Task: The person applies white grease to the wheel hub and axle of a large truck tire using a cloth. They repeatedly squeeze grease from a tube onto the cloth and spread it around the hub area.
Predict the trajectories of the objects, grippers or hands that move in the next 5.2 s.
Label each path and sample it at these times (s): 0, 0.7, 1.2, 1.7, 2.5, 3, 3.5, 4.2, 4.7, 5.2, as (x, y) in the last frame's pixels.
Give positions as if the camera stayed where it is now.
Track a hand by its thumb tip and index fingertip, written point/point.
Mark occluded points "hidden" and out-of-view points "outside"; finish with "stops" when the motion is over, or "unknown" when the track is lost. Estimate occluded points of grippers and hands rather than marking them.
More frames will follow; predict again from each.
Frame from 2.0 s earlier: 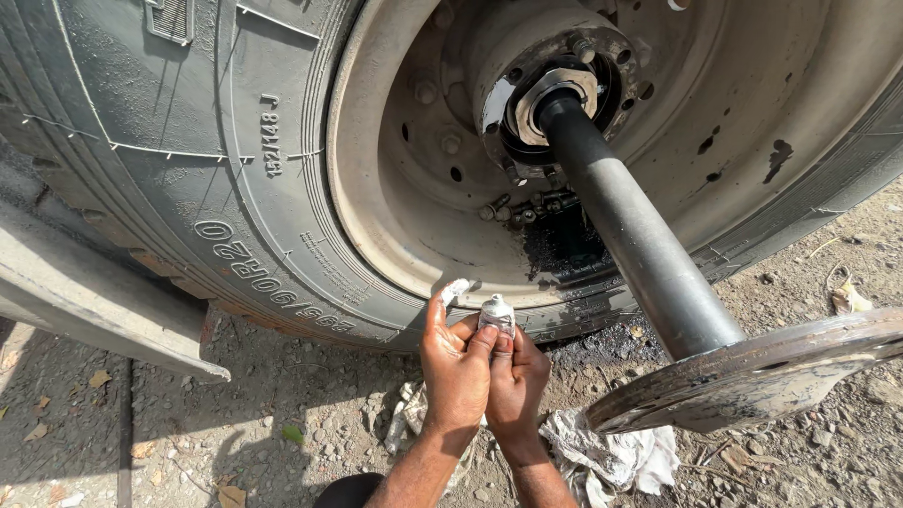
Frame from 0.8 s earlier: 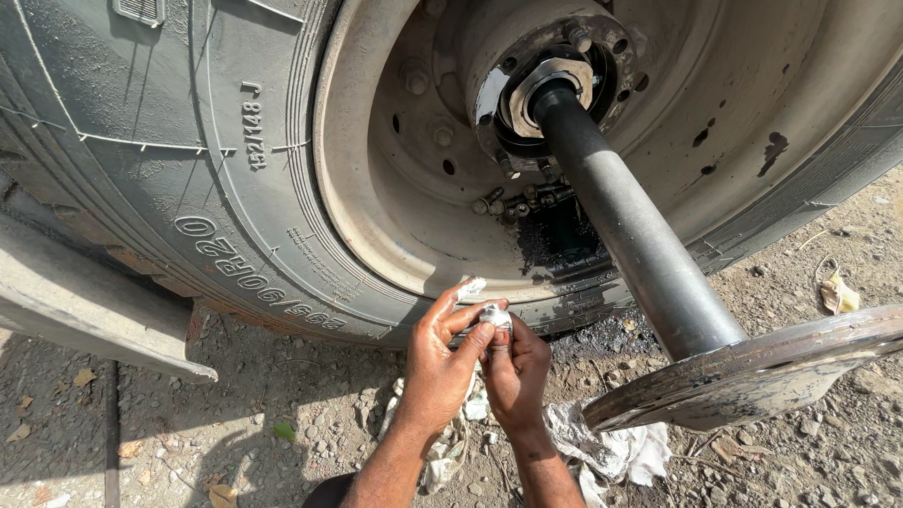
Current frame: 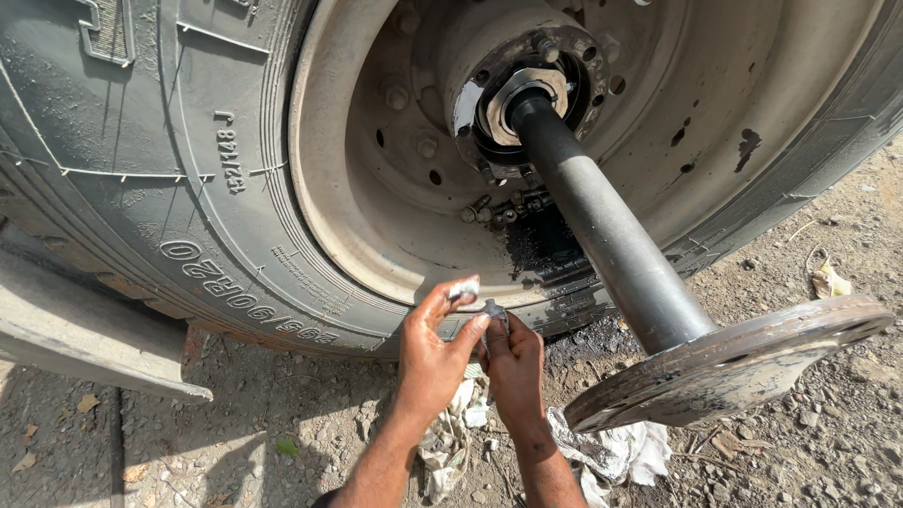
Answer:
crumpled silver grease tube: (492, 319) (490, 317) (491, 317) (492, 318) (496, 315) (501, 316) (547, 349) (524, 372) (533, 397) (530, 404)
left hand: (486, 316)/(473, 278) (439, 211)/(465, 146) (448, 232)/(477, 169) (442, 208)/(469, 145) (469, 226)/(480, 152) (477, 249)/(469, 179) (534, 367)/(493, 306) (533, 378)/(537, 369) (537, 402)/(545, 394) (527, 417)/(548, 401)
right hand: (492, 319)/(476, 330) (493, 309)/(478, 327) (494, 309)/(474, 323) (494, 309)/(475, 323) (497, 307)/(479, 322) (506, 303)/(489, 312) (556, 340)/(542, 331) (722, 449)/(725, 446) (679, 449)/(679, 420) (632, 473)/(635, 482)

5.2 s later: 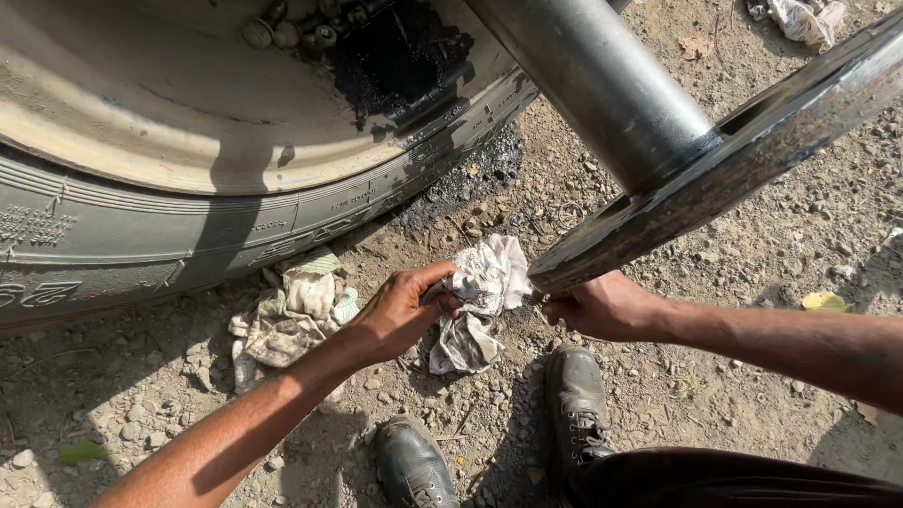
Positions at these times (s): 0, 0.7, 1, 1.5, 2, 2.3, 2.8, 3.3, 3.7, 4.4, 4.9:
crumpled silver grease tube: (449, 289) (467, 330) (470, 333) (467, 348) (469, 356) (471, 337) (467, 322) (462, 325) (459, 321) (420, 305) (401, 242)
left hand: (451, 302)/(465, 278) (453, 343)/(458, 321) (450, 348)/(466, 325) (460, 360)/(469, 358) (456, 370)/(474, 367) (447, 354)/(453, 338) (434, 346)/(441, 335) (441, 344)/(443, 344) (427, 337)/(438, 329) (401, 329)/(423, 294) (401, 238)/(427, 240)
right hand: (552, 305)/(555, 311) (531, 346)/(518, 326) (527, 348)/(513, 333) (528, 355)/(515, 336) (514, 354)/(509, 346) (516, 327)/(522, 347) (525, 340)/(504, 320) (500, 322)/(509, 344) (519, 322)/(496, 318) (556, 280)/(552, 288) (431, 285)/(437, 282)

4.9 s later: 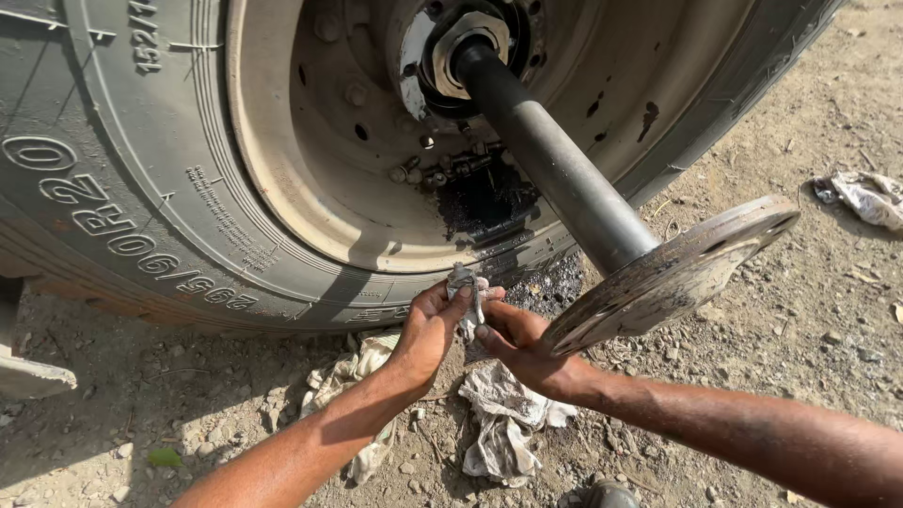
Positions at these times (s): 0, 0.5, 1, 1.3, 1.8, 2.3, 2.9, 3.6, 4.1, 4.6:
crumpled silver grease tube: (466, 296) (455, 274) (460, 276) (464, 270) (469, 258) (514, 249) stops
left hand: (467, 290)/(486, 296) (459, 277)/(471, 279) (469, 278)/(478, 284) (463, 280)/(464, 248) (475, 270)/(471, 233) (470, 193)/(456, 127) (438, 188)/(423, 139) (453, 181)/(447, 123) (462, 181)/(457, 124) (437, 168)/(425, 118)
right hand: (482, 336)/(487, 340) (452, 304)/(441, 305) (458, 314)/(445, 312) (461, 301)/(446, 307) (461, 281)/(448, 287) (505, 264)/(493, 266) stops

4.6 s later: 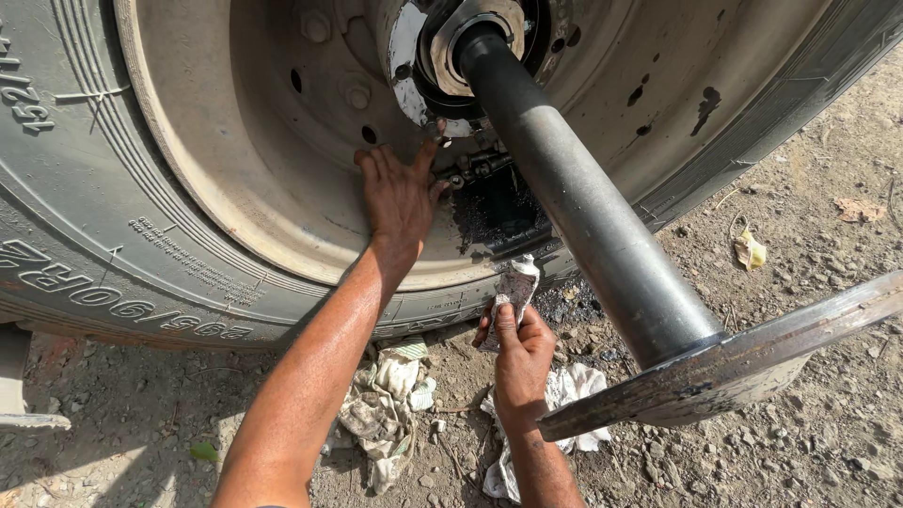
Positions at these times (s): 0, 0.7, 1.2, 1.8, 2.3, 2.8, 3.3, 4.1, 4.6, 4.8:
crumpled silver grease tube: (514, 291) (513, 292) (503, 289) (493, 293) (482, 305) (458, 321) (462, 330) (457, 322) (441, 337) (436, 334)
left hand: (445, 184)/(431, 126) (450, 180)/(446, 114) (472, 209)/(446, 142) (450, 197)/(421, 130) (464, 241)/(438, 192) (452, 304)/(436, 244) (462, 335)/(454, 285) (460, 328)/(462, 297) (459, 227)/(450, 175) (461, 141)/(460, 42)
right hand: (506, 304)/(491, 317) (504, 308)/(488, 311) (495, 304)/(478, 312) (486, 308)/(472, 307) (478, 312)/(461, 305) (461, 317)/(428, 313) (458, 330)/(438, 324) (452, 326)/(434, 321) (443, 315)/(426, 333) (436, 313)/(415, 334)

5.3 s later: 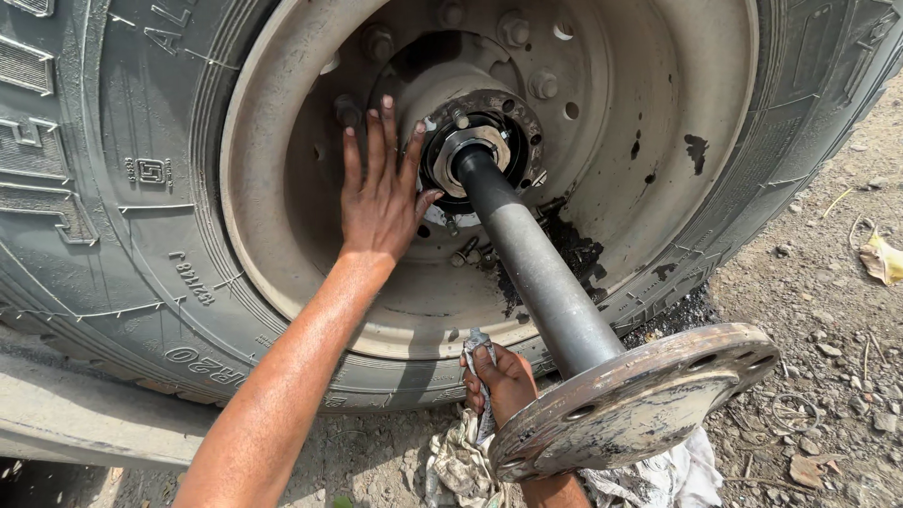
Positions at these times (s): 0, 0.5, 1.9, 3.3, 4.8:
left hand: (439, 196)/(412, 120) (455, 203)/(420, 127) (436, 197)/(443, 132) (431, 197)/(439, 128) (438, 270)/(411, 199)

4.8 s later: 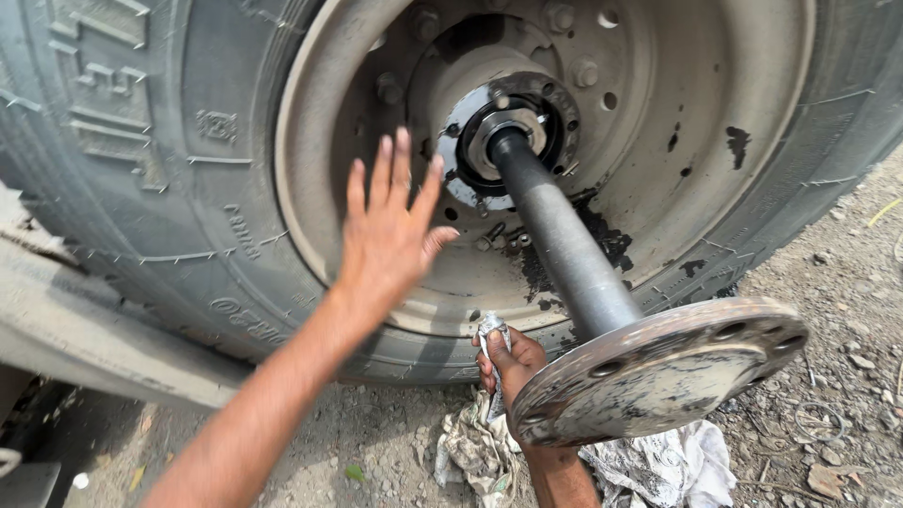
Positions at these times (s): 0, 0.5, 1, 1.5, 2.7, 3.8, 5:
crumpled silver grease tube: (492, 346) (463, 344) (456, 353) (454, 349) (477, 337) stops
left hand: (453, 236)/(432, 160) (453, 343)/(455, 310) (445, 352)/(439, 313) (446, 351)/(445, 314) (416, 248)/(426, 200) (465, 177)/(426, 93) (462, 165)/(478, 99)
right hand: (490, 330)/(474, 345) (461, 348)/(450, 337) (457, 350)/(451, 347) (456, 350)/(448, 354) (475, 320)/(462, 335) stops

